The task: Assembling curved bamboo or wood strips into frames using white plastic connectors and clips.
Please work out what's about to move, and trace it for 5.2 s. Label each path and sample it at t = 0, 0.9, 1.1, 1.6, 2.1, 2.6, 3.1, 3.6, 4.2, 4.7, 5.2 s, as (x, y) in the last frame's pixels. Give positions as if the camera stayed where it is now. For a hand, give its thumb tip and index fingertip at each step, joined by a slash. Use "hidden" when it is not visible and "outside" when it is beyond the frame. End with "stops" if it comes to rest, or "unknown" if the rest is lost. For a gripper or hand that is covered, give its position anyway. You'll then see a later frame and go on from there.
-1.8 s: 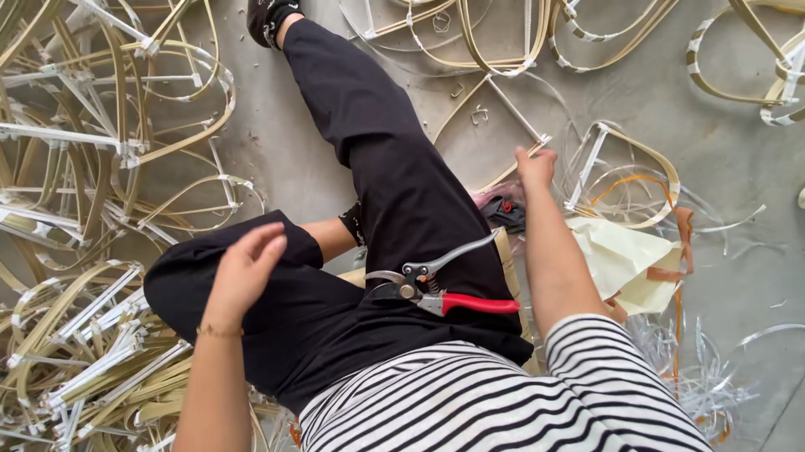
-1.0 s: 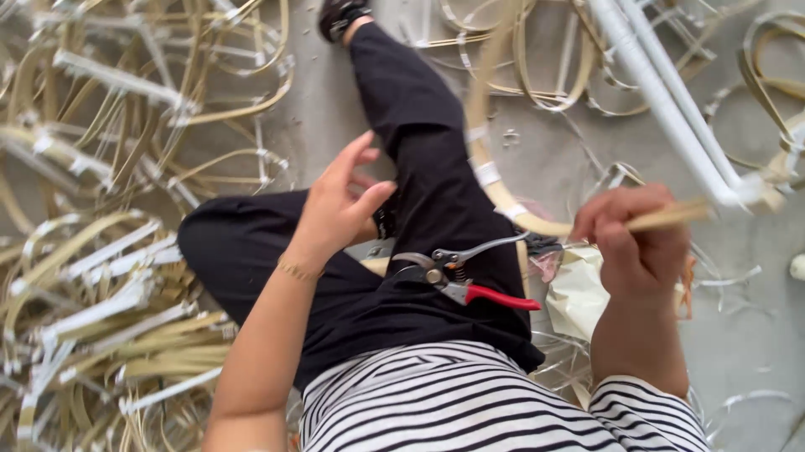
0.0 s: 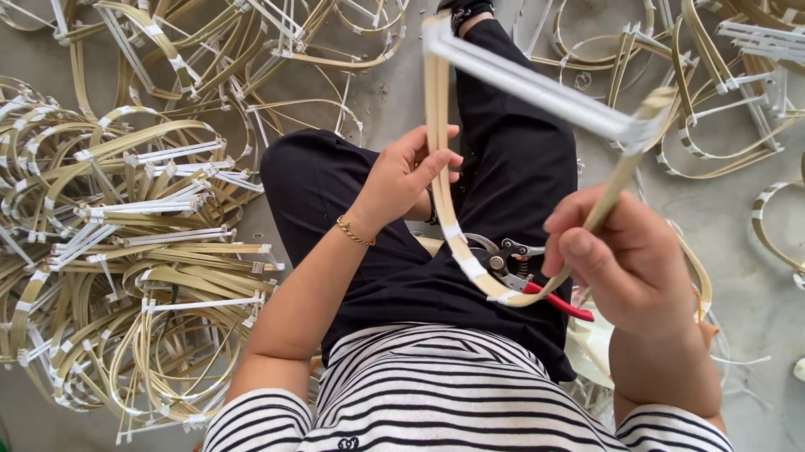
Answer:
U-shaped bamboo frame with white crossbars: (535, 182) (560, 191) (557, 190) (586, 221) (451, 94) (590, 165) (600, 158) (581, 151) (595, 136) (615, 167) (647, 207)
dark grey cloth: hidden hidden hidden hidden (538, 238) (602, 238) (598, 194) hidden hidden (625, 134) (594, 181)
left hand: (447, 154)/(457, 135) (491, 244)/(505, 176) (492, 239)/(502, 169) (479, 252)/(497, 231) (477, 203)/(484, 186) (548, 202)/(550, 196) (541, 195)/(552, 186) (525, 189)/(534, 181) (527, 192)/(535, 185) (526, 199)/(542, 187) (540, 172)/(552, 172)
right hand: (577, 234)/(561, 222) (570, 174)/(550, 150) (563, 175)/(544, 153) (586, 160)/(569, 135) (542, 258)/(554, 242) (637, 238)/(633, 242) (593, 199)/(611, 176) (577, 175)/(573, 170) (561, 193)/(541, 182) (621, 160)/(630, 135) (607, 186)/(605, 185)

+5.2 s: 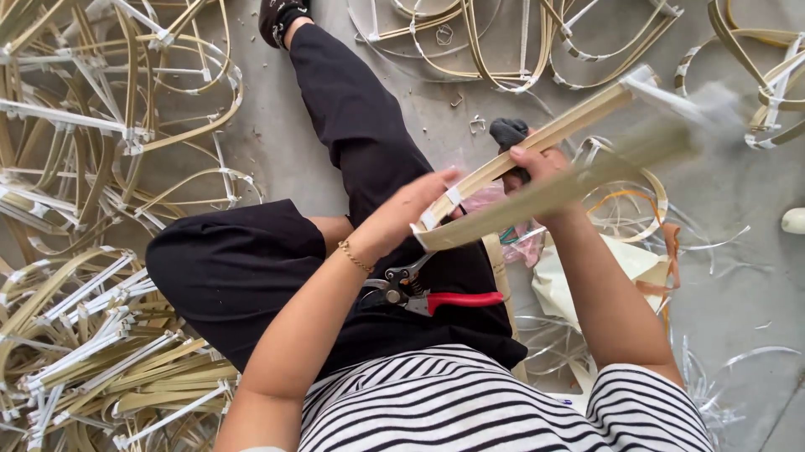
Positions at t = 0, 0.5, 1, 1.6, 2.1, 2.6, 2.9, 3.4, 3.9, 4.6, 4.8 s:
U-shaped bamboo frame with white crossbars: (560, 163) (539, 136) (486, 102) (490, 109) (499, 134) (410, 146) (442, 157) (403, 105) (356, 243) (356, 259) (355, 260)
dark grey cloth: (509, 141) (552, 75) (515, 138) (495, 144) (478, 148) (479, 158) (468, 170) hidden hidden hidden hidden
left hand: (429, 180)/(449, 166) (438, 206)/(458, 177) (432, 186)/(443, 155) (444, 193)/(457, 169) (445, 186)/(455, 152) (450, 186)/(462, 175) (446, 185)/(455, 182) (386, 140)/(379, 141) (279, 232)/(219, 193) (247, 227)/(234, 195) (249, 227)/(237, 194)
right hand: (515, 152)/(514, 149) (540, 120)/(550, 119) (504, 152)/(507, 129) (475, 175)/(470, 161) (474, 173)/(474, 145) (486, 158)/(493, 141) (469, 179)/(454, 165) (479, 195)/(504, 142) (421, 214)/(408, 202) (421, 264)/(410, 243) (421, 269)/(410, 247)

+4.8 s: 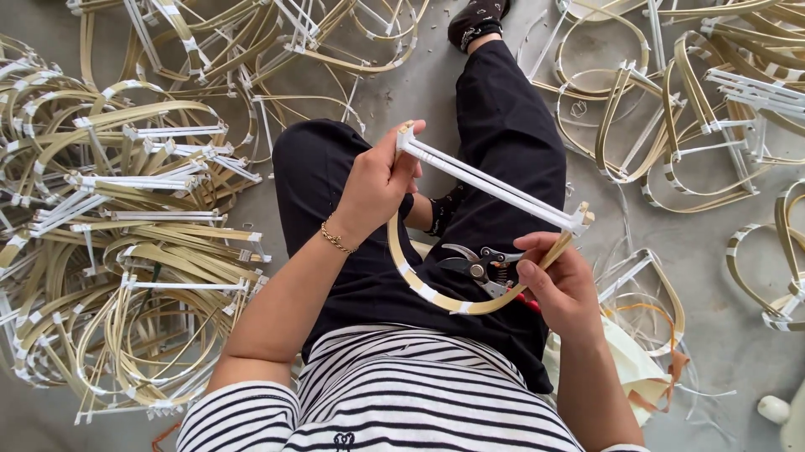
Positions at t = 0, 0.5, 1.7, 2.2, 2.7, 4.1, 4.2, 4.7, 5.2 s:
U-shaped bamboo frame with white crossbars: (478, 229) (421, 224) (393, 269) hidden hidden hidden hidden hidden hidden
U-shaped bamboo frame with white crossbars: (635, 122) (635, 122) (635, 122) (635, 122) (650, 126) (483, 43) (453, 53) (367, 78) outside
red and grey pruning shears: (493, 274) (493, 274) (544, 222) (517, 291) (493, 265) stops
left hand: (417, 152)/(422, 122) (382, 130)/(388, 141) (443, 167)/(452, 172) (347, 114)/(334, 117) (351, 116)/(333, 118) (452, 95)/(470, 76) (443, 91)/(462, 76) (451, 84)/(460, 97) (390, 26)/outside
right hand: (525, 265)/(522, 244) (501, 315)/(512, 242) (536, 267)/(542, 230) (526, 322)/(536, 263) (599, 136)/(605, 131) (522, 210)/(512, 197) (505, 213)/(498, 201) (410, 216)/(409, 201) (472, 166)/(476, 130)

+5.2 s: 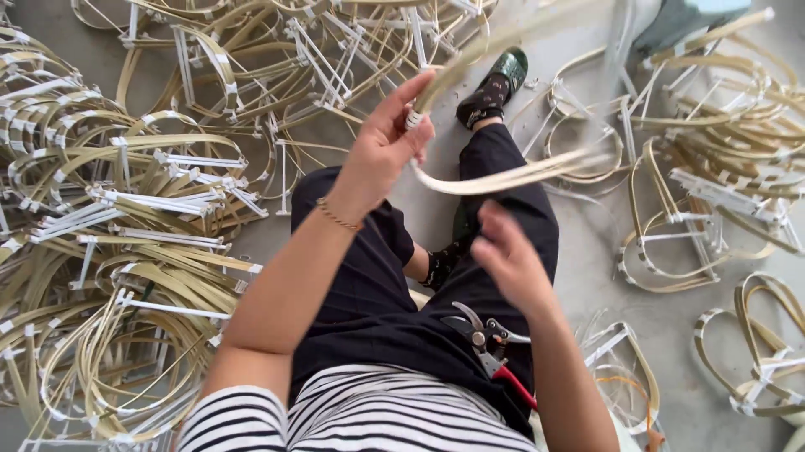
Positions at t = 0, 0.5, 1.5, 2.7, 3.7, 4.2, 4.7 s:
U-shaped bamboo frame with white crossbars: (522, 107) (445, 207) (442, 239) (434, 230) (434, 226) (464, 175) (483, 226)
left hand: (433, 128)/(428, 81) (440, 205)/(445, 167) (434, 229)/(414, 231) (429, 216)/(413, 234) (440, 192)/(432, 209) (416, 144)/(440, 156) (466, 190)/(491, 164)
right hand: (480, 247)/(485, 215) (474, 203)/(465, 202) (459, 240)/(466, 242) (451, 215)/(455, 238) (446, 216)/(453, 194) (498, 206)/(496, 191) (516, 207)/(516, 175)

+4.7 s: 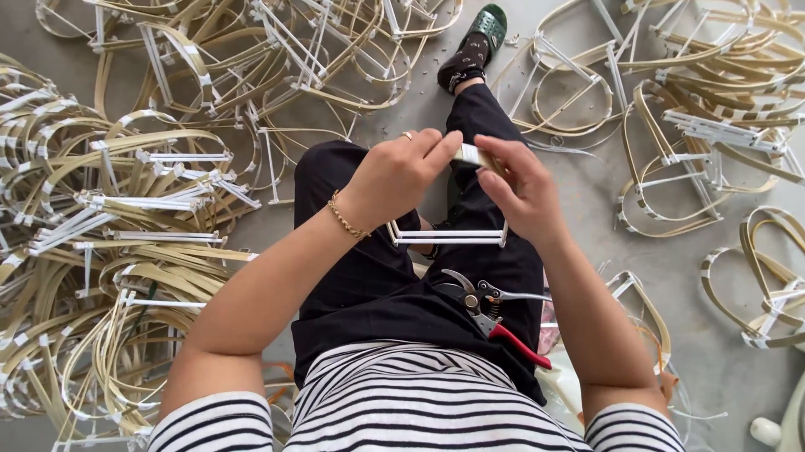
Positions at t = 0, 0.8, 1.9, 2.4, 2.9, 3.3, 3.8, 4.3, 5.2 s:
U-shaped bamboo frame with white crossbars: (450, 195) (455, 200) (475, 137) (494, 152) (467, 188) (457, 203) (374, 222) (383, 328) (379, 341)
red and grey pruning shears: (488, 314) (488, 314) (488, 314) (488, 314) (488, 314) (488, 314) (488, 314) (557, 295) (524, 265)
left hand: (433, 163)/(455, 133) (428, 168)/(440, 143) (481, 248)/(486, 225) (399, 157)/(417, 139) (396, 161)/(395, 130) (398, 153)/(406, 147) (383, 157)/(390, 150) (432, 229)/(439, 233) (446, 239)/(437, 266)
right hand: (483, 173)/(481, 141) (478, 181)/(473, 164) (600, 163)/(537, 151) (570, 165)/(543, 181) (547, 205)/(521, 231) (521, 263)/(494, 283) (490, 325)/(498, 269) (542, 345)/(534, 316) (523, 319)/(509, 272)

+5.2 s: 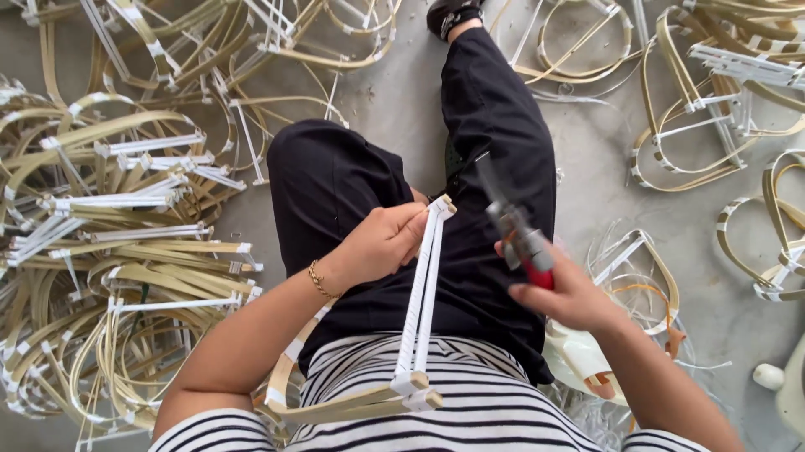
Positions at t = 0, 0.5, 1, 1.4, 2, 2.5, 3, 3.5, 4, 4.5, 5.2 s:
U-shaped bamboo frame with white crossbars: (365, 326) (394, 332) (399, 273) (380, 294) (366, 286) (362, 301) (371, 215) hidden hidden hidden hidden
U-shaped bamboo frame with white bindings: (686, 148) (686, 148) (686, 148) (686, 148) (686, 148) (686, 148) (686, 148) (686, 148) (686, 148) (720, 129) (675, 100)
red and grey pruning shears: (519, 236) (504, 258) (512, 211) (488, 176) (507, 246) (552, 224) (511, 244) (475, 275) stops
left hand: (431, 216)/(424, 244) (451, 223)/(440, 249) (407, 171)/(412, 174) (387, 233)/(408, 200) (424, 196)/(435, 214) (425, 204)/(430, 227) (333, 162)/(341, 154) (189, 19)/(201, 14) (353, 120)/(344, 118) (337, 111)/(326, 115) (348, 110)/(342, 100)
right hand: (517, 292)/(503, 244) (500, 300)/(501, 229) (496, 257)/(496, 220) (465, 226)/(458, 192) (532, 271)/(530, 230) (532, 271)/(530, 238) (517, 286)/(527, 239) (494, 278)/(499, 223) (590, 192)/(598, 182) (631, 145)/(673, 132) (613, 161)/(617, 162)

